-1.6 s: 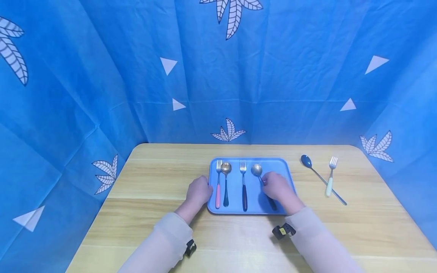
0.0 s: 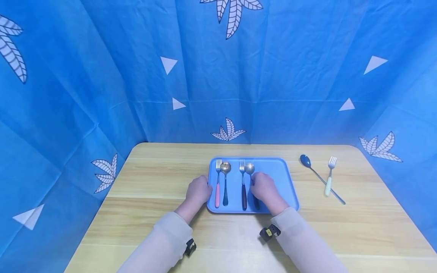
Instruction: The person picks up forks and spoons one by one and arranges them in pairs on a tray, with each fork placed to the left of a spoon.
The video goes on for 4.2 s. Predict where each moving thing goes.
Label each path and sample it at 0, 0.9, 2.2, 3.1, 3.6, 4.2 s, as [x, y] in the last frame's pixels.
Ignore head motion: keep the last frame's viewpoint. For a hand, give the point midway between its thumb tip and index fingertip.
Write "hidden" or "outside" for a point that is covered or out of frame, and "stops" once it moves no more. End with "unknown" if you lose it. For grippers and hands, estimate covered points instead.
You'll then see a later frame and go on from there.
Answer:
right hand: [252, 188] [249, 187] [252, 178] [278, 166] [299, 160] [319, 160]

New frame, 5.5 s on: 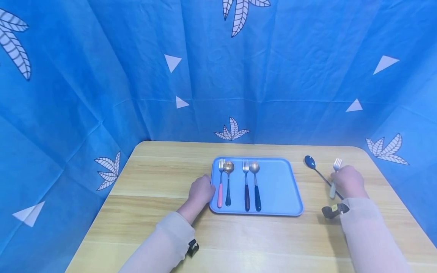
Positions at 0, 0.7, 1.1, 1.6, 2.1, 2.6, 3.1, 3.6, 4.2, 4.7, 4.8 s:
fork with pale green handle: [335, 178] [334, 178] [334, 178] [334, 178] [334, 178] [332, 176] [325, 172] [318, 172] [303, 176] [293, 182] [291, 184]
right hand: [334, 179] [332, 182] [331, 182] [332, 182] [331, 182] [328, 179] [322, 173] [315, 171] [299, 174] [290, 179] [288, 181]

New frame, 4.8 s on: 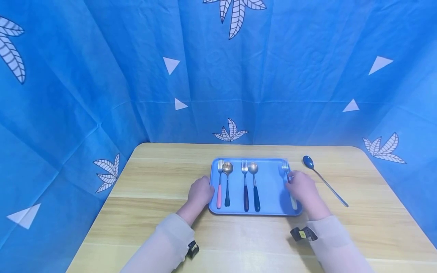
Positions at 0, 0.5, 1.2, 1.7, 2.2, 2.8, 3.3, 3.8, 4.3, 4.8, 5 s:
fork with pale green handle: [290, 184] [282, 189] [279, 190] [278, 189] stops
right hand: [286, 181] [280, 186] [276, 187] [275, 187] [274, 185] [273, 185] [274, 186] [274, 185] [273, 185] [280, 180] [283, 178]

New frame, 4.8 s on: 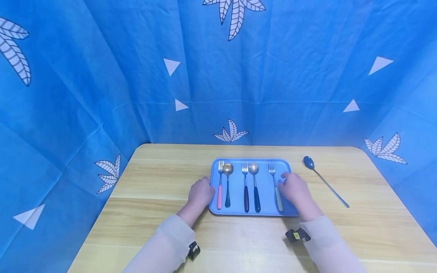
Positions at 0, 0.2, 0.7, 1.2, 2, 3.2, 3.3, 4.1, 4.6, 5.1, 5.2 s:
right hand: [280, 180] [283, 178] [294, 174] [302, 172] [311, 172] [316, 179] [316, 180] [315, 178] [313, 182] stops

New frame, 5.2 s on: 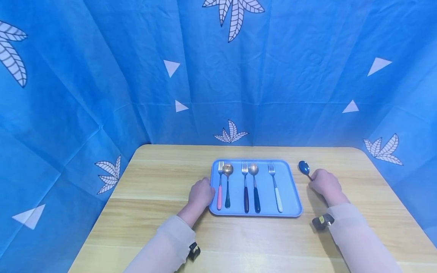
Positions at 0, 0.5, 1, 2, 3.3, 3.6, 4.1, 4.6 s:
long metallic blue spoon: [320, 188] [318, 189] [313, 188] [303, 187] [291, 188] [289, 188] stops
right hand: [311, 184] [311, 186] [305, 183] [296, 182] [285, 183] stops

